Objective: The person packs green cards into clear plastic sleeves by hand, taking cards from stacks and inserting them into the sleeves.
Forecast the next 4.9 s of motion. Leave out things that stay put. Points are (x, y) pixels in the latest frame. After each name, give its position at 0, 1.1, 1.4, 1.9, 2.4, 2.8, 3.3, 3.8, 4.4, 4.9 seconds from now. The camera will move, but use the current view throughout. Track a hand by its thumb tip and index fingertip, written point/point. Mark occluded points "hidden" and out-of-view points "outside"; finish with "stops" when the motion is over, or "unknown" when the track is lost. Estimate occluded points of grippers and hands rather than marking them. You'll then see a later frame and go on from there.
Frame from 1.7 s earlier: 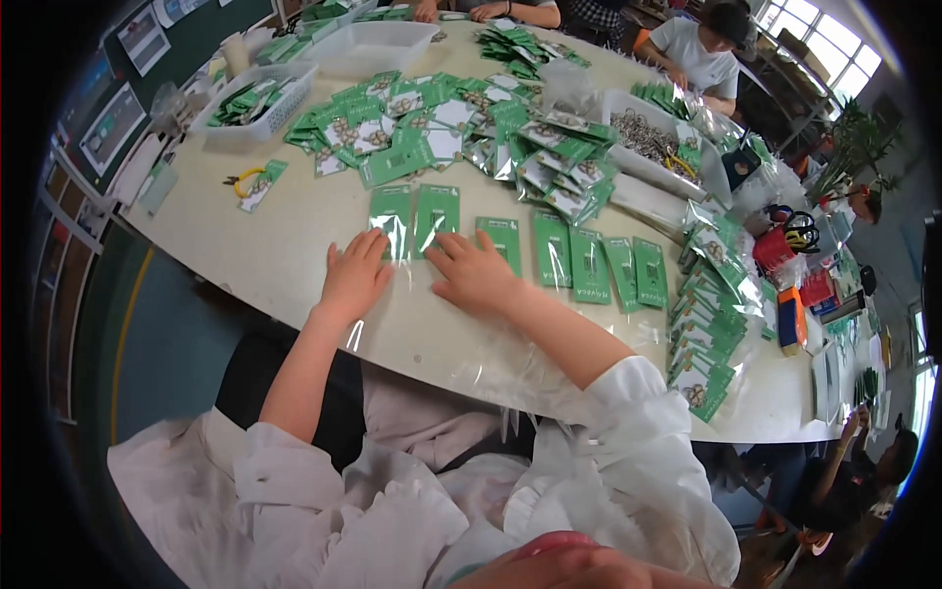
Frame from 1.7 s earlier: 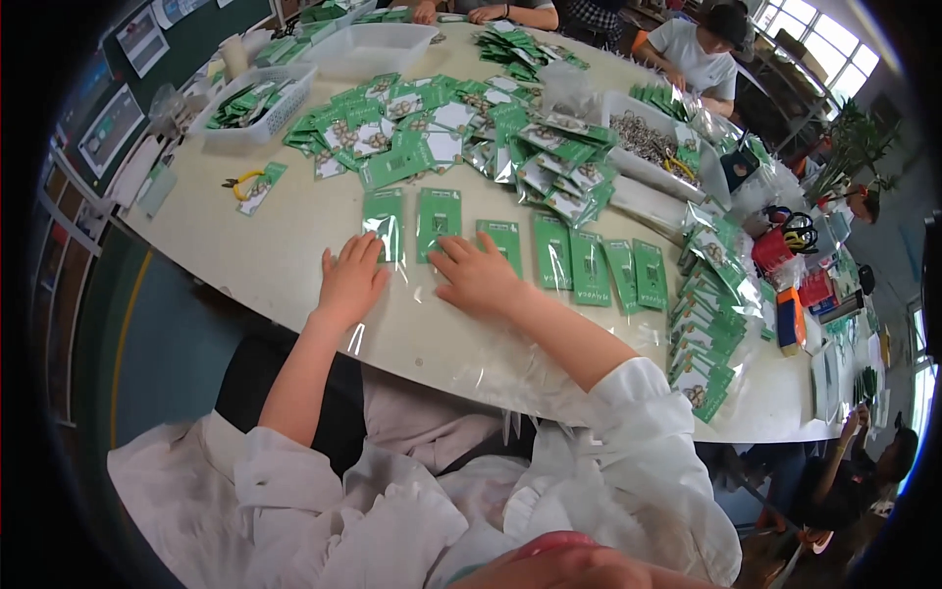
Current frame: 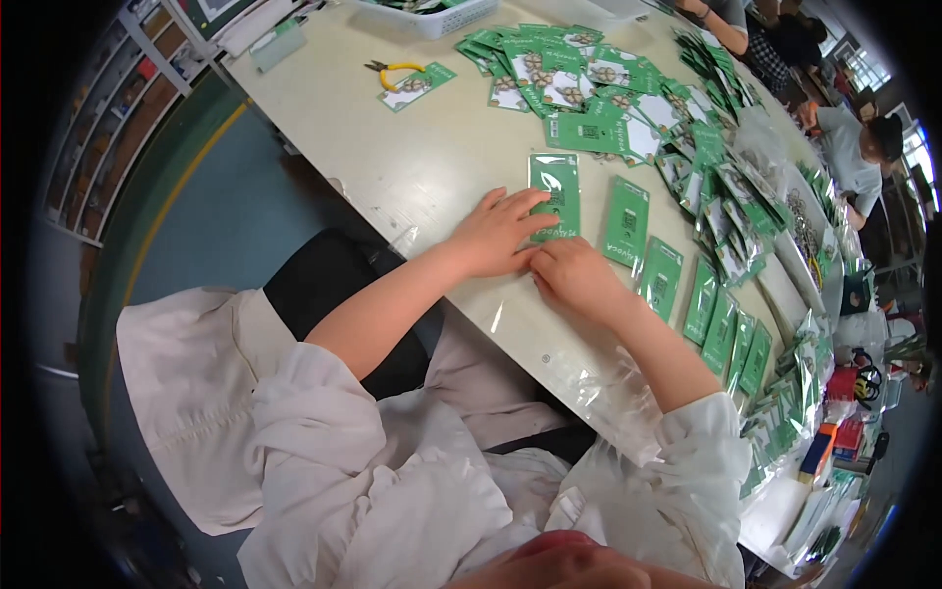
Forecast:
left hand: (534, 250)/(553, 217) (449, 116)/(483, 131) (569, 235)/(594, 233) (569, 252)/(593, 252) stops
right hand: (544, 274)/(541, 266) (606, 274)/(605, 272) (599, 279)/(600, 274) (601, 280)/(600, 274) (607, 282)/(607, 274) (595, 280)/(598, 276) (614, 283)/(616, 277) (637, 316)/(638, 313) (610, 329)/(612, 325) (644, 334)/(644, 329)

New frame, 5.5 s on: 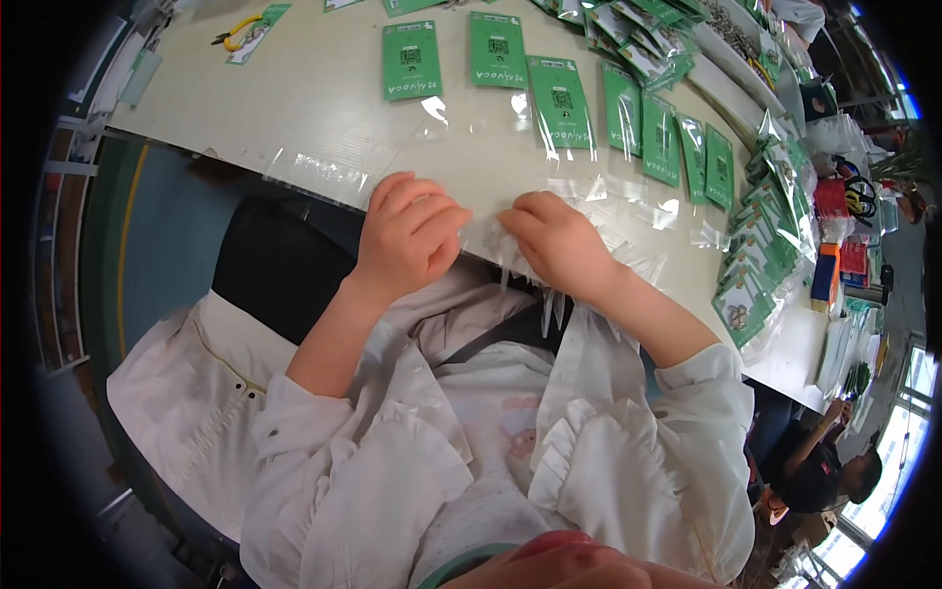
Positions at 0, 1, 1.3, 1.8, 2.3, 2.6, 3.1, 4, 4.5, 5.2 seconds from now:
green card in clear plastic sleeve: (559, 102) (559, 102) (568, 98) (571, 95) (587, 104) (583, 101) (583, 101) (579, 97) (574, 109) (573, 102)
left hand: (445, 227)/(460, 220) (495, 223)/(503, 211) (512, 174)/(542, 157) (507, 169)/(536, 159) (521, 172)/(543, 159) (495, 147)/(528, 130) (409, 184)/(428, 171) (474, 206)/(484, 194) (485, 230)/(496, 219) (555, 372)/(596, 348)
right hand: (529, 239)/(508, 220) (621, 178)/(613, 167) (572, 191)/(566, 184) (558, 180)/(554, 166) (683, 244)/(687, 246) (584, 246)/(587, 241) (542, 260)/(528, 248) (612, 161)/(599, 139) (608, 178)/(598, 167) (695, 399)/(649, 410)

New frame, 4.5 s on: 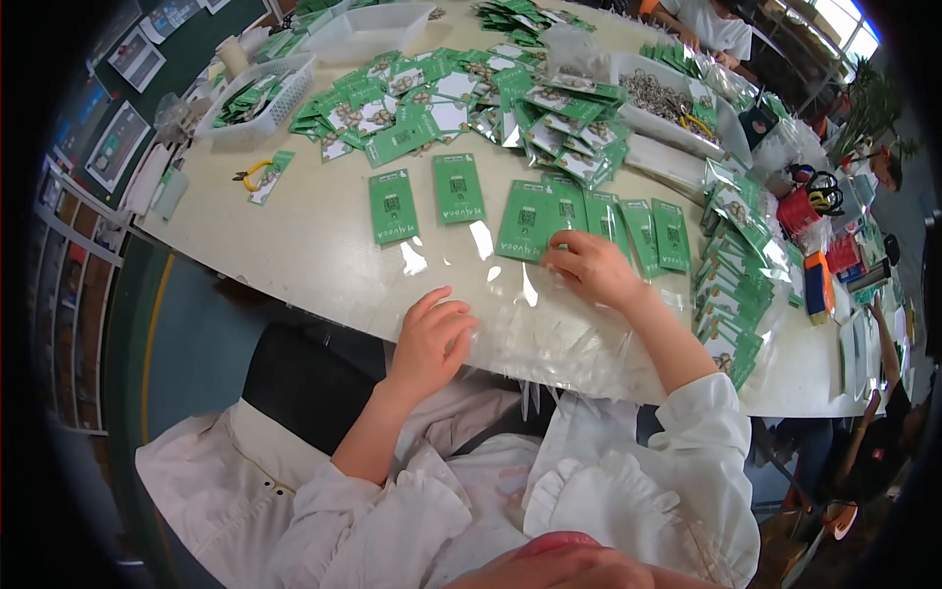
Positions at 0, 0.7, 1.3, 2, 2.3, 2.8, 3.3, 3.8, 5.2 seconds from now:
green card in clear plastic sleeve: (527, 221) (527, 214) (527, 214) (527, 214) (525, 212) (555, 192) (524, 287) (538, 317) (546, 288)
left hand: (466, 334)/(473, 324) (558, 450)/(592, 423) (573, 435)/(599, 423) (485, 441)/(498, 422) (456, 421)/(472, 403) (487, 346)/(502, 325) (503, 318)/(516, 295) (521, 378)/(533, 352) (531, 349)/(514, 301)
right hand: (565, 272)/(554, 265) (678, 440)/(638, 462) (601, 288)/(594, 283) (564, 252)/(555, 239) (551, 260)/(539, 250) (594, 204)/(586, 198) (556, 357)/(557, 343) (563, 366)/(570, 352) (586, 336)/(587, 333)

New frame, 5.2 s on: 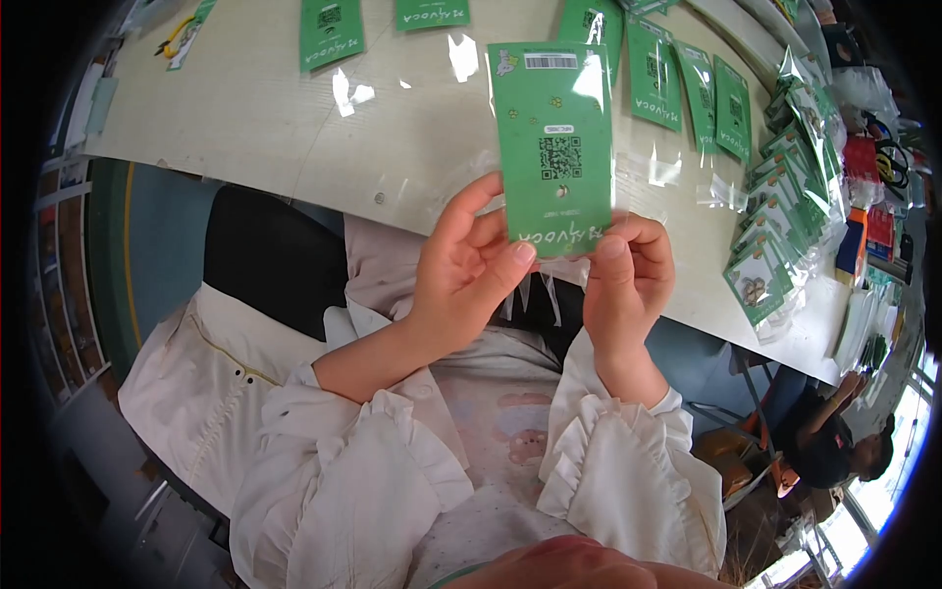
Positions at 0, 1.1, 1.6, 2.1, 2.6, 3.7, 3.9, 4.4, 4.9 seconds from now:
green card in clear plastic sleeve: (556, 152) (535, 185) (549, 215) (520, 204) (539, 231) (546, 241) (545, 234) (522, 229) (532, 207)
left hand: (522, 251)/(501, 166) (504, 178)/(548, 187) (498, 198)/(538, 206) (481, 204)/(519, 200) (496, 211)/(534, 210) (517, 235)/(545, 241) (515, 231)/(544, 235) (489, 205)/(533, 212) (481, 181)/(518, 192)
right hand: (611, 245)/(610, 236) (594, 270)/(603, 260) (585, 326)/(590, 323) (572, 284)/(585, 278) (575, 313)/(578, 331) (573, 326)/(585, 343) (568, 314)/(586, 328) (575, 358)/(585, 360) (591, 338)/(592, 353)

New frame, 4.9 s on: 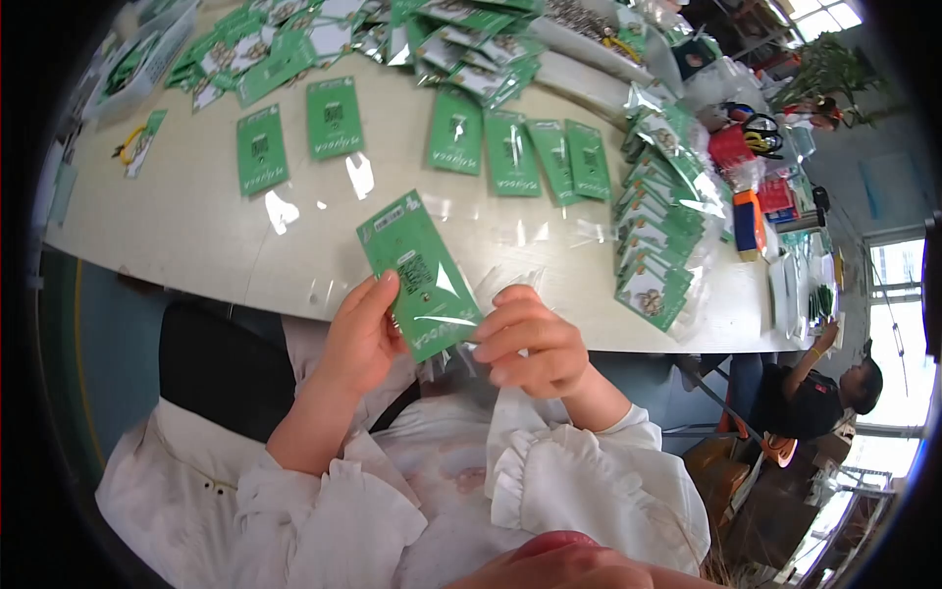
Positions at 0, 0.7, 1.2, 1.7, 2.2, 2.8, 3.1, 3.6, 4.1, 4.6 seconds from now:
green card in clear plastic sleeve: (417, 275) (412, 259) (440, 266) (448, 251) (457, 238) (452, 239) (458, 242) (459, 245) (459, 247) (447, 247)
left hand: (387, 269)/(417, 273) (373, 250)/(404, 273) (416, 341)/(418, 297) (433, 341)/(434, 326) (441, 319)/(416, 255) (441, 317)/(426, 262) (443, 318)/(432, 266) (443, 315)/(433, 268) (441, 314)/(430, 269) (430, 311)/(422, 274)
right hand: (493, 367)/(493, 376) (501, 333)/(506, 317) (484, 325)/(488, 307) (489, 325)/(490, 313) (490, 308)/(496, 305) (503, 296)/(509, 296) (508, 292)/(514, 297) (507, 292)/(513, 299) (505, 293)/(512, 300) (500, 291)/(518, 278)

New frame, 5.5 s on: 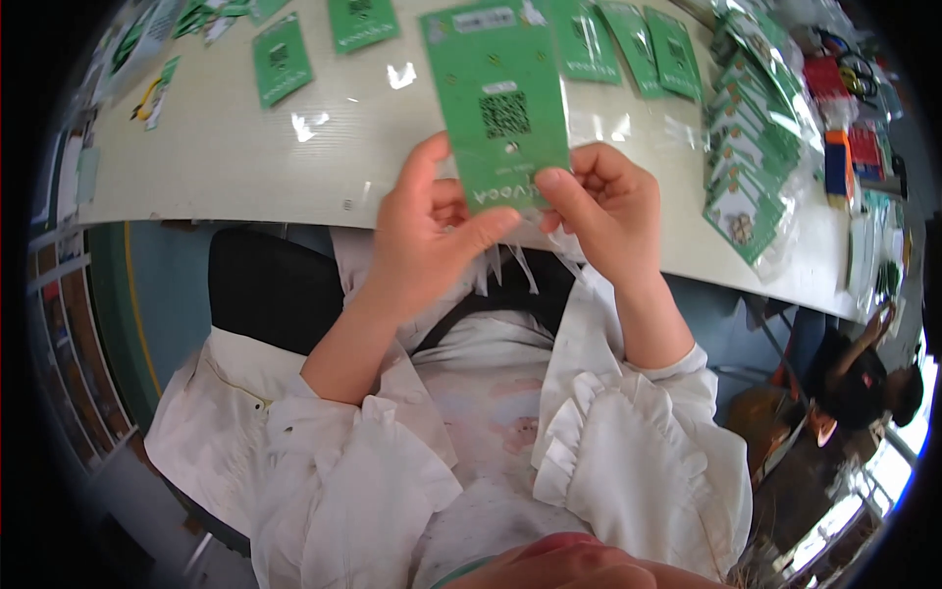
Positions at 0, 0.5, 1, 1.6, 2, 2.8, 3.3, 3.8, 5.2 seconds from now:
green card in clear plastic sleeve: (500, 110) (393, 144) (401, 136) (378, 139) (329, 150) (471, 128) (485, 108) (516, 22) hidden
left hand: (497, 191)/(469, 142) (423, 254)/(376, 166) (428, 242)/(396, 173) (406, 252)/(367, 178) (379, 265)/(328, 168) (473, 237)/(444, 162) (456, 155)/(463, 153) (366, 137)/(397, 125) (396, 348)/(393, 331)
right hand: (546, 180)/(547, 177) (604, 339)/(601, 320) (558, 320)/(570, 276) (584, 352)/(573, 342) (568, 350)/(555, 315) (547, 202)/(548, 168) (552, 155)/(550, 165) (576, 71)/(577, 73) (596, 324)/(589, 303)

